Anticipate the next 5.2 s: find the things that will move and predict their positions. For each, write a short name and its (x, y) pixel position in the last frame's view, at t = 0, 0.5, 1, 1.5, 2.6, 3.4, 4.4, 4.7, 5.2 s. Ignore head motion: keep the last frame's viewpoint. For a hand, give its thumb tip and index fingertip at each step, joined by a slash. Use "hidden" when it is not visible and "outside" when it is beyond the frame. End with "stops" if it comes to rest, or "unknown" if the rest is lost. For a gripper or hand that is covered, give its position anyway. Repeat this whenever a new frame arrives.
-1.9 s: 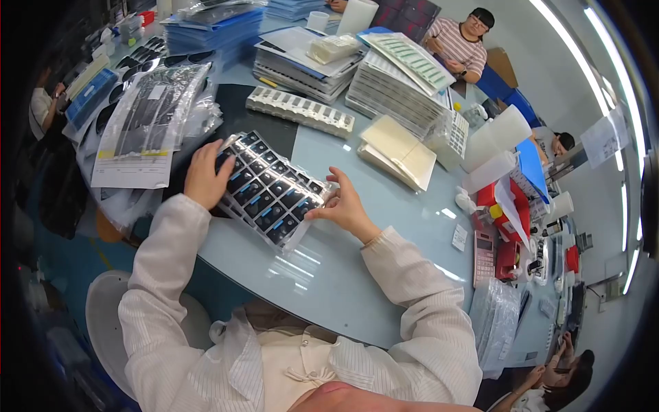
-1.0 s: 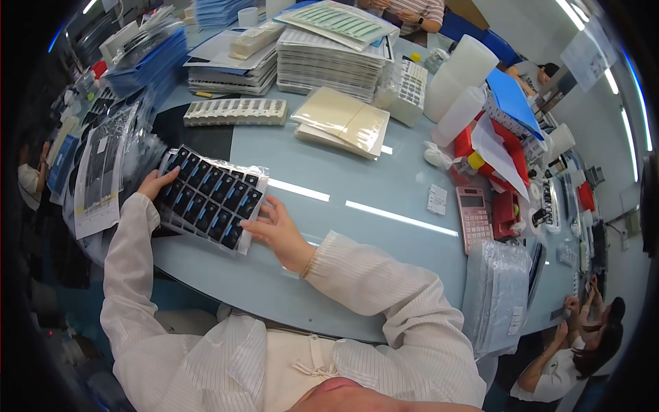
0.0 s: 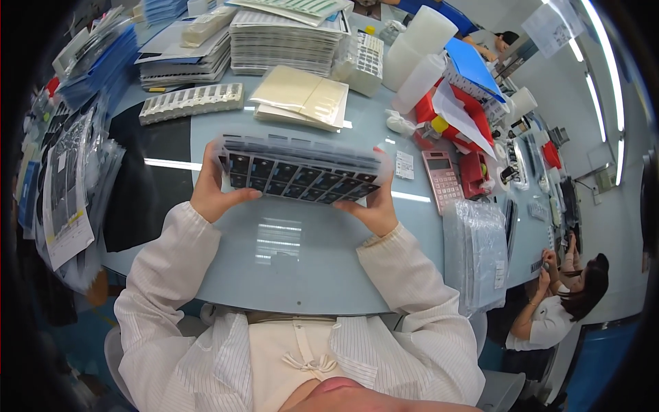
stack of clear sheets with black parts and blue tabs: (301, 171) (296, 182) (273, 180) (183, 188) (156, 182) stops
single clear sheet of black parts: hidden hidden hidden hidden (145, 181) (130, 189) (317, 209) (311, 212) (311, 216)
left hand: (260, 202)/(236, 138) (255, 173)/(237, 140) (225, 167)/(213, 141) (145, 224)/(121, 203) (134, 259)/(123, 247) (157, 269)/(154, 258) (275, 181)/(276, 175) (262, 194)/(257, 176) (191, 123)/(200, 89)
right hand: (334, 205)/(371, 151) (344, 191)/(346, 172) (316, 185)/(319, 170) (223, 174)/(213, 136) (174, 194)/(159, 190) (180, 163)/(173, 157) (389, 213)/(395, 210) (344, 154)/(350, 147) (313, 181)/(315, 169)

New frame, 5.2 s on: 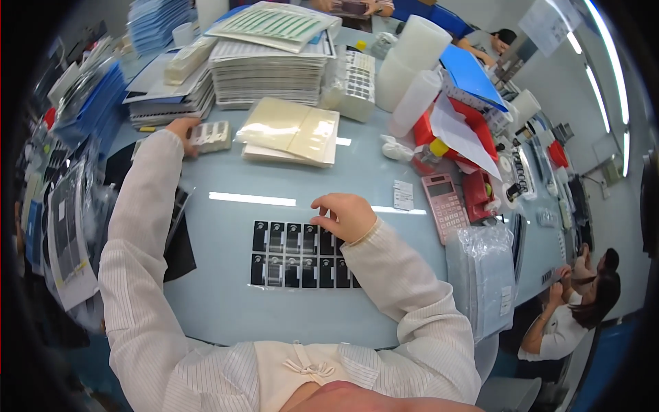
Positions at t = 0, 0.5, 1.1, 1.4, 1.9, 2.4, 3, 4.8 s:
thick stack of white label strips: (196, 138) (263, 158) (313, 183) (314, 187) (318, 190) stops
pink calculator: (446, 206) (446, 206) (446, 206) (446, 206) (446, 206) (446, 206) (446, 206) (452, 191)
left hand: (191, 159)/(198, 122) (280, 178)/(308, 164) (252, 186)/(253, 159) (253, 186)/(249, 161) (253, 191)/(250, 167) (251, 190)/(249, 165) (261, 191)/(257, 167) (257, 189)/(254, 166)
right hand: (315, 221)/(316, 207) (332, 216)/(344, 163) (363, 209)/(357, 182) (447, 171)/(454, 151) (498, 197)/(507, 196) (468, 209)/(476, 206) (474, 200)/(477, 198) (437, 207)/(472, 183)

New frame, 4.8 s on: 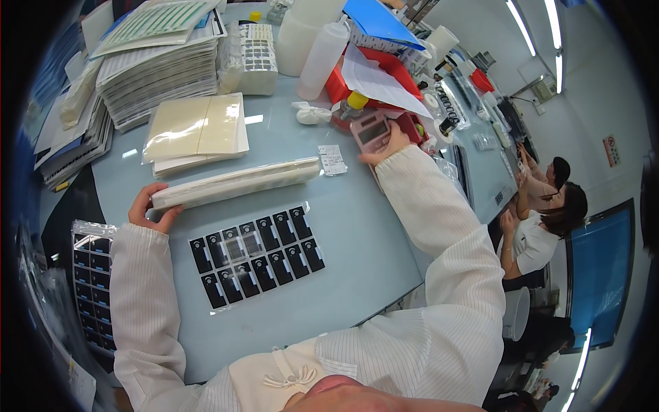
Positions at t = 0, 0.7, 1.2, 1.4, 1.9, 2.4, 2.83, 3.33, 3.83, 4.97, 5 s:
thick stack of white label strips: (236, 182) (237, 183) (237, 183) (236, 184) (236, 183) (237, 183) (236, 180) (237, 174) (238, 177) (200, 193) (199, 193)
pink calculator: (375, 139) (359, 151) (355, 158) (351, 170) (357, 170) (357, 170) (357, 170) (352, 159) (402, 124) hidden hidden
left hand: (175, 210)/(164, 186) (177, 212)/(165, 187) (177, 212)/(165, 188) (176, 212)/(164, 187) (172, 211)/(163, 186) (175, 210)/(165, 186) (176, 206)/(165, 183) (182, 198)/(171, 176) (184, 201)/(172, 179) (189, 208)/(175, 188) (189, 208)/(176, 188)
right hand: (363, 160)/(394, 126) (345, 161)/(379, 126) (334, 159)/(374, 133) (331, 174)/(371, 141) (390, 154)/(401, 139) (385, 153)/(393, 146) (396, 184)/(387, 159) (334, 186)/(384, 145) (403, 150)/(439, 106) (196, 189)/(183, 181) (195, 190)/(183, 181)

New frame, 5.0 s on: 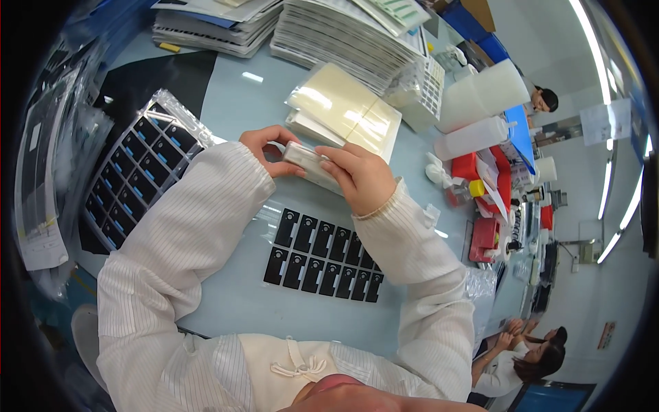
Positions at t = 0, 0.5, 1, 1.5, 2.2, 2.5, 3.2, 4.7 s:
thick stack of white label strips: (323, 171) (312, 165) (314, 166) (345, 177) (363, 189) (364, 190) (361, 185) (327, 172)
slim silver craft knife: hidden hidden hidden hidden (429, 210) (440, 218) hidden (462, 238)
left hand: (300, 175)/(297, 147) (303, 174)/(299, 148) (300, 172)/(296, 145) (301, 165)/(311, 156) (294, 164)/(303, 157) (289, 164)/(300, 156) (292, 160)/(303, 155) (299, 166)/(305, 166)
right hand: (327, 168)/(320, 151) (322, 165)/(319, 154) (327, 160)/(322, 153) (371, 180)/(370, 175) (431, 219)/(432, 214) (440, 227)/(442, 221) (465, 220)/(469, 212) (338, 159)/(341, 153)

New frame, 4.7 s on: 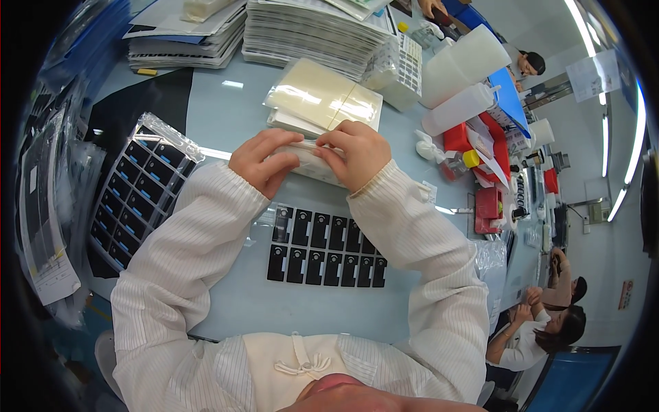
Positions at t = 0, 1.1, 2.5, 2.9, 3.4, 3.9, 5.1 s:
thick stack of white label strips: (312, 165) (309, 166) (302, 166) (310, 162) (307, 165) (338, 187) (178, 83)
thin bunch of white label strips: hidden hidden hidden hidden hidden (430, 98) (512, 231)
left hand: (284, 164)/(288, 163) (288, 173)/(294, 130) (271, 145)/(286, 131) (278, 148)/(289, 126) (295, 147)/(290, 122) (298, 176)/(292, 119) (125, 77)/(129, 64)
right hand: (321, 150)/(323, 144) (327, 160)/(324, 152) (318, 162)/(288, 141) (324, 157)/(302, 134) (329, 152)/(312, 129) (451, 90)/(463, 66) (544, 235)/(553, 222)

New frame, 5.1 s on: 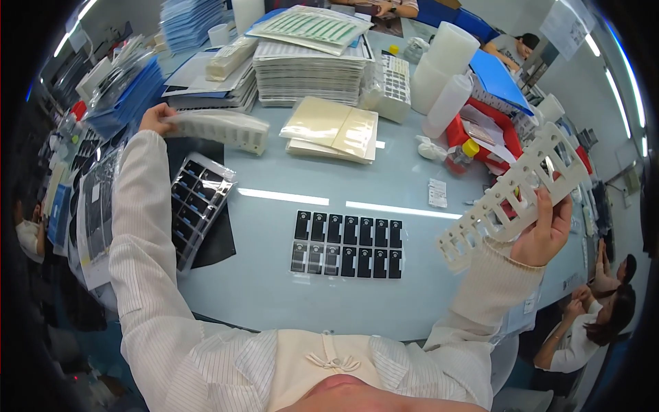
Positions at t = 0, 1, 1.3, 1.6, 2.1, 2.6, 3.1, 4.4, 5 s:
thin bunch of white label strips: (512, 198) (517, 197) (530, 195) (413, 175) (395, 190) (472, 213) (522, 264) (523, 263) (516, 255)
slim silver craft knife: (475, 202) (475, 202) (475, 202) (475, 202) (475, 202) (475, 202) (475, 202) (481, 213) (479, 180)
small white printed label: (438, 193) (438, 193) (438, 193) (438, 193) (438, 193) (438, 193) (425, 196) (475, 171) (475, 171)
left hand: (171, 125)/(173, 115) (218, 143)/(226, 121) (238, 134)/(242, 116) (386, 251)/(381, 158) (393, 170)/(412, 169) (452, 167)/(459, 179) (424, 195)/(427, 178) (472, 207)/(472, 202) (455, 195)/(467, 189)
right hand: (544, 191)/(554, 177) (549, 192)/(561, 180) (548, 193)/(562, 181) (428, 210)/(432, 185) (386, 231)/(424, 194) (445, 247)/(476, 224) (497, 267)/(521, 254) (493, 274)/(519, 261) (487, 268)/(517, 255)

